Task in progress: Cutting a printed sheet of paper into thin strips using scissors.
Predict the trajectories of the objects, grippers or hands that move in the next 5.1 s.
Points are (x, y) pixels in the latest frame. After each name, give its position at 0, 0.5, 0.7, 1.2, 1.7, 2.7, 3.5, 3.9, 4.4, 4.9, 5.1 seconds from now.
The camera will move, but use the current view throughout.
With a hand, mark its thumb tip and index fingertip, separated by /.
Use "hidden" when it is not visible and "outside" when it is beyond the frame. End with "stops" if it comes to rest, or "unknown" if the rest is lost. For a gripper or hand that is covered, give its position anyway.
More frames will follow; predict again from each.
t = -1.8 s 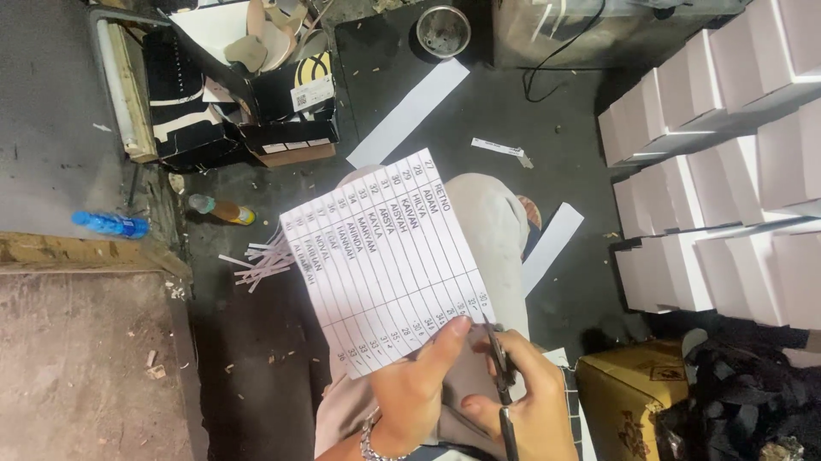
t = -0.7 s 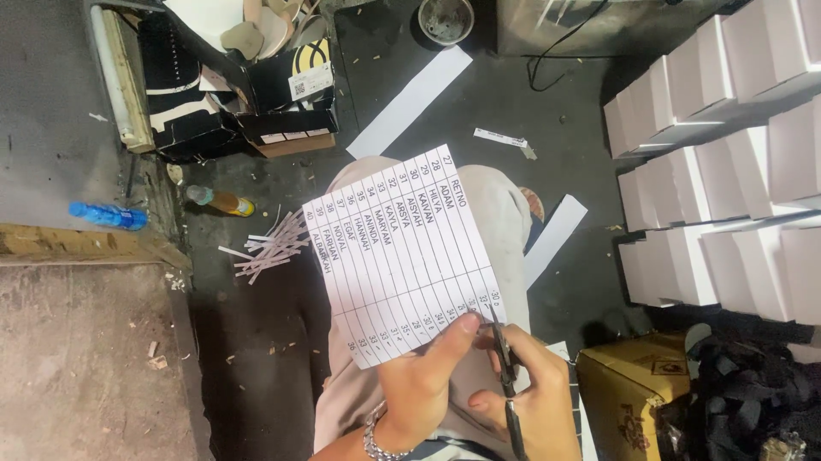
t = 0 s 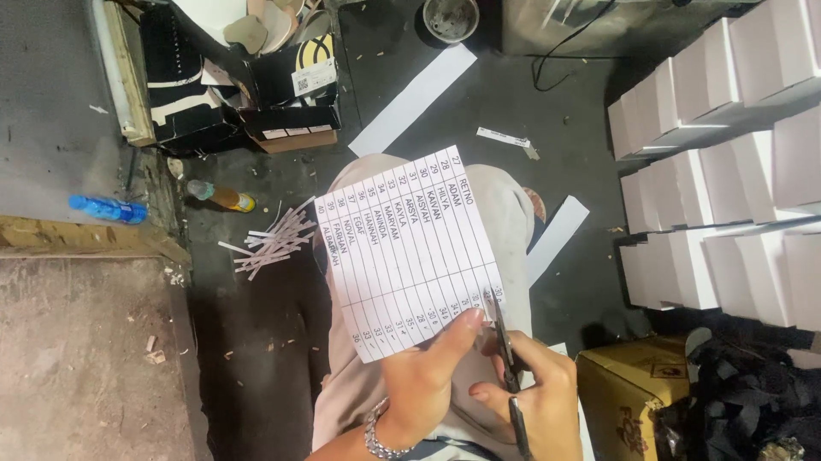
printed name list sheet: (410, 254) (415, 256) (419, 254) (434, 267) (436, 265) (436, 275) (443, 284) (441, 284) (459, 285) (456, 299) (459, 308)
black-handled scissors: (509, 359) (508, 358) (508, 357) (515, 363) (513, 359) (517, 356) (523, 353) (522, 351) (534, 353) (527, 353) (526, 356)
left hand: (474, 314)/(455, 289) (474, 311)/(457, 286) (462, 307)/(426, 263) (470, 324)/(438, 275) (473, 321)/(432, 271) (479, 329)/(445, 281) (491, 336)/(469, 295) (486, 334)/(474, 315) (387, 343)/(430, 287) (438, 301)/(438, 291) (439, 305)/(436, 293)
right hand: (469, 386)/(486, 357) (472, 386)/(489, 362) (470, 386)/(492, 366) (486, 402)/(503, 378) (476, 388)/(504, 377) (472, 379)/(507, 371) (489, 386)/(494, 340) (484, 372)/(501, 353) (493, 372)/(507, 345) (483, 375)/(507, 340) (476, 381)/(507, 333)

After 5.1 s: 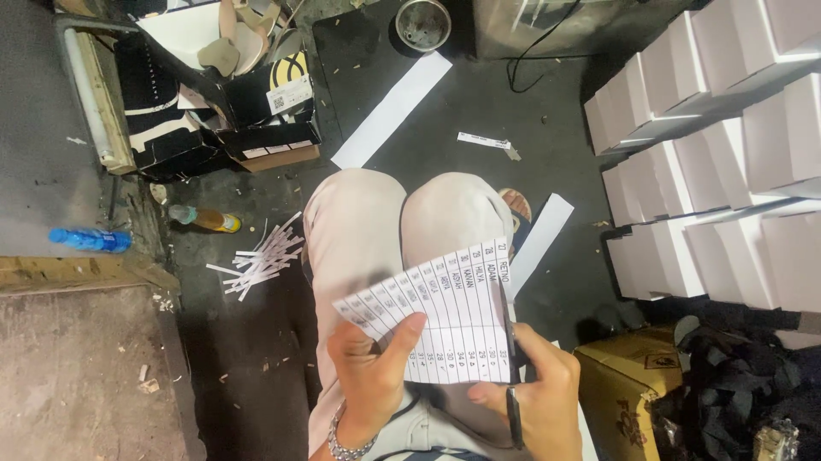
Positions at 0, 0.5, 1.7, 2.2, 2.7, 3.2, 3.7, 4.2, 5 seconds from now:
printed name list sheet: (439, 316) (441, 320) (439, 318) (441, 324) (438, 324) (442, 322) (451, 312) (438, 271) (445, 269)
black-handled scissors: (511, 359) (511, 356) (513, 348) (516, 351) (515, 350) (517, 342) (521, 330) (548, 310) (572, 318)
thin printed paper strip: hidden hidden hidden hidden hidden hidden hidden (527, 252) (560, 258)
left hand: (418, 315)/(415, 303) (421, 320)/(422, 308) (423, 315)/(427, 309) (427, 321)/(429, 316) (428, 322)/(430, 312) (428, 320)/(430, 312) (441, 315)/(445, 313) (424, 284)/(410, 261) (446, 384)/(328, 271)
right hand: (462, 388)/(491, 337) (467, 392)/(491, 338) (464, 372)/(494, 328) (473, 378)/(494, 329) (473, 381)/(555, 268) (468, 359)/(496, 316) (473, 348)/(499, 308) (515, 330)/(520, 316) (565, 336)/(545, 318)

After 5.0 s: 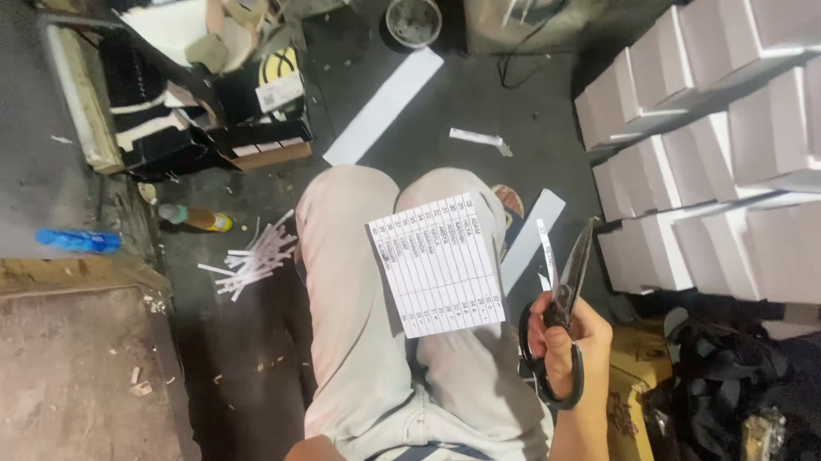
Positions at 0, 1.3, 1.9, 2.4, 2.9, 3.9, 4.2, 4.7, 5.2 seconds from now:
printed name list sheet: (435, 265) (435, 265) (443, 265) (445, 282) (407, 276) (374, 265) (373, 260) (375, 250) (380, 274)
black-handled scissors: (559, 311) (490, 349) (550, 304) (536, 283) (527, 295) (489, 364) (488, 360) (493, 353) (486, 356)
thin printed paper strip: (546, 252) (260, 269) hidden hidden hidden hidden hidden hidden hidden
left hand: (426, 382)/(309, 271) (250, 271)/(258, 271) (278, 257)/(270, 247) (427, 374)/(423, 307) (461, 328)/(467, 317) (458, 320)/(467, 329) (453, 314)/(456, 320) (448, 303)/(446, 300) (449, 308)/(462, 328)
right hand: (551, 330)/(533, 312) (468, 384)/(469, 307) (512, 293)/(518, 279) (489, 294)/(484, 271) (488, 308)/(491, 291) (452, 385)/(466, 353) (450, 381)/(468, 353) (449, 373)/(485, 366) (449, 392)/(462, 341)

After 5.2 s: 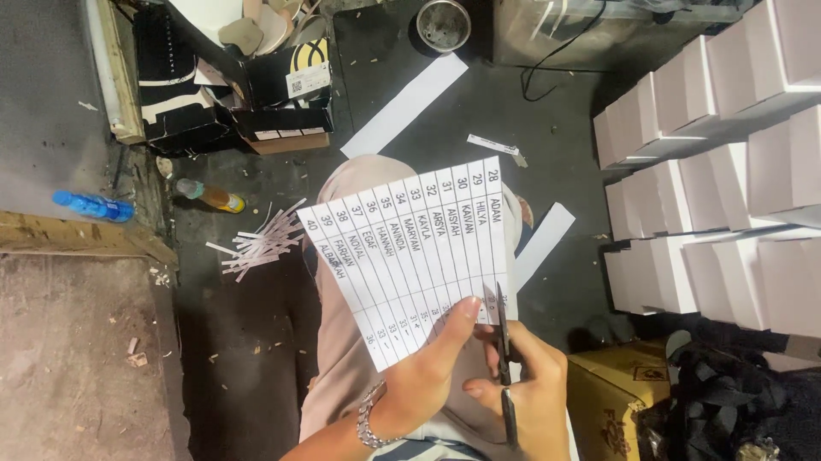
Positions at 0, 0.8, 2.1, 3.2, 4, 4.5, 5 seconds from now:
printed name list sheet: (413, 261) (412, 257) (445, 278) (454, 286) (459, 289) (459, 288) (454, 281)
black-handled scissors: (504, 356) (503, 352) (518, 343) (526, 335) (534, 334) (530, 334) (527, 327)
left hand: (480, 301)/(489, 323) (473, 299)/(472, 290) (491, 321)/(487, 286) (496, 324)/(482, 273) (504, 328)/(492, 276) (503, 324)/(494, 279) (497, 317)/(481, 274)
right hand: (466, 386)/(479, 340) (460, 379)/(485, 355) (477, 375)/(495, 336) (484, 368)/(515, 344) (491, 366)/(573, 259) (484, 361)/(520, 317) (477, 348)/(517, 317)

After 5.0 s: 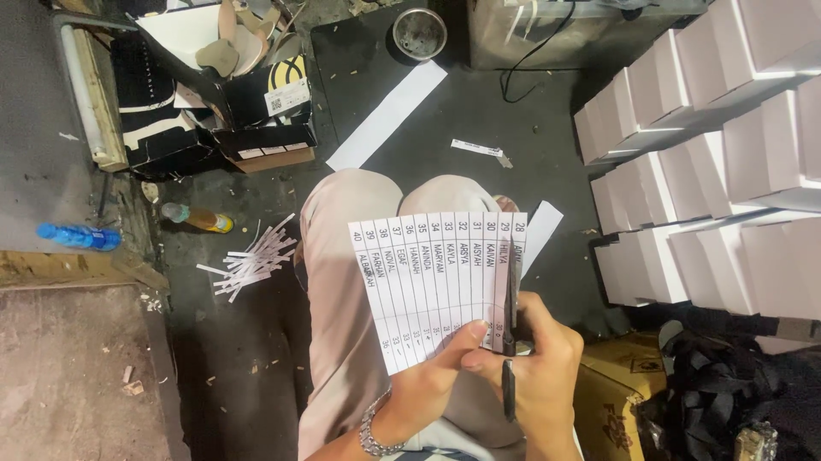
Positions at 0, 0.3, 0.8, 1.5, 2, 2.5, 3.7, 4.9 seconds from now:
printed name list sheet: (434, 289) (435, 291) (437, 289) (438, 284) (430, 241) (430, 233) (430, 233) (435, 296)
black-handled scissors: (509, 330) (512, 328) (512, 325) (512, 311) (535, 305) (514, 386) (457, 383) (520, 277)
thin printed paper strip: hidden hidden hidden (522, 258) (546, 214) (476, 317) hidden hidden
left hand: (478, 323)/(460, 281) (481, 326)/(467, 287) (480, 325)/(468, 293) (478, 318)/(472, 290) (465, 289)/(456, 300) (443, 364)/(455, 375) (244, 283)/(259, 284) (462, 346)/(452, 311)
right hand: (460, 355)/(500, 320) (458, 350)/(505, 310) (468, 352)/(508, 324) (468, 334)/(514, 322) (515, 321)/(506, 314) (498, 398)/(495, 409) (450, 422)/(436, 390) (483, 285)/(513, 304)

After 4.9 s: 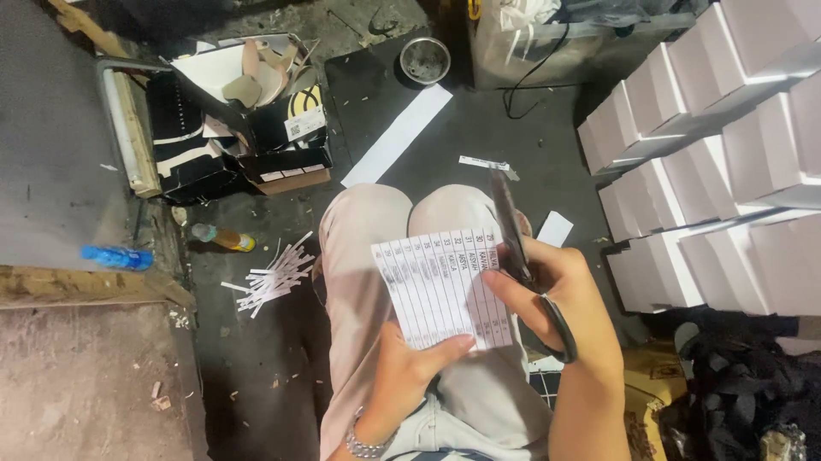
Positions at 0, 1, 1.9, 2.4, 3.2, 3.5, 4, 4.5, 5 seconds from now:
printed name list sheet: (444, 289) (408, 267) (401, 257) (404, 252) (422, 266) (418, 263) (426, 271) (426, 268) (440, 280)
black-handled scissors: (521, 266) (500, 359) (497, 350) (496, 344) (503, 344) (500, 340) (505, 342) (505, 337) (511, 330)
left hand: (471, 336)/(461, 305) (445, 310)/(423, 289) (439, 302)/(418, 277) (445, 301)/(428, 281) (459, 317)/(443, 292) (458, 313)/(442, 289) (469, 322)/(460, 310) (468, 322)/(459, 304) (475, 328)/(462, 303)
right hand: (488, 276)/(516, 292) (472, 385)/(476, 342) (462, 371)/(480, 353) (467, 378)/(480, 351) (472, 377)/(494, 364) (470, 375)/(489, 359) (476, 375)/(475, 333) (474, 373)/(484, 348) (479, 364)/(475, 304)

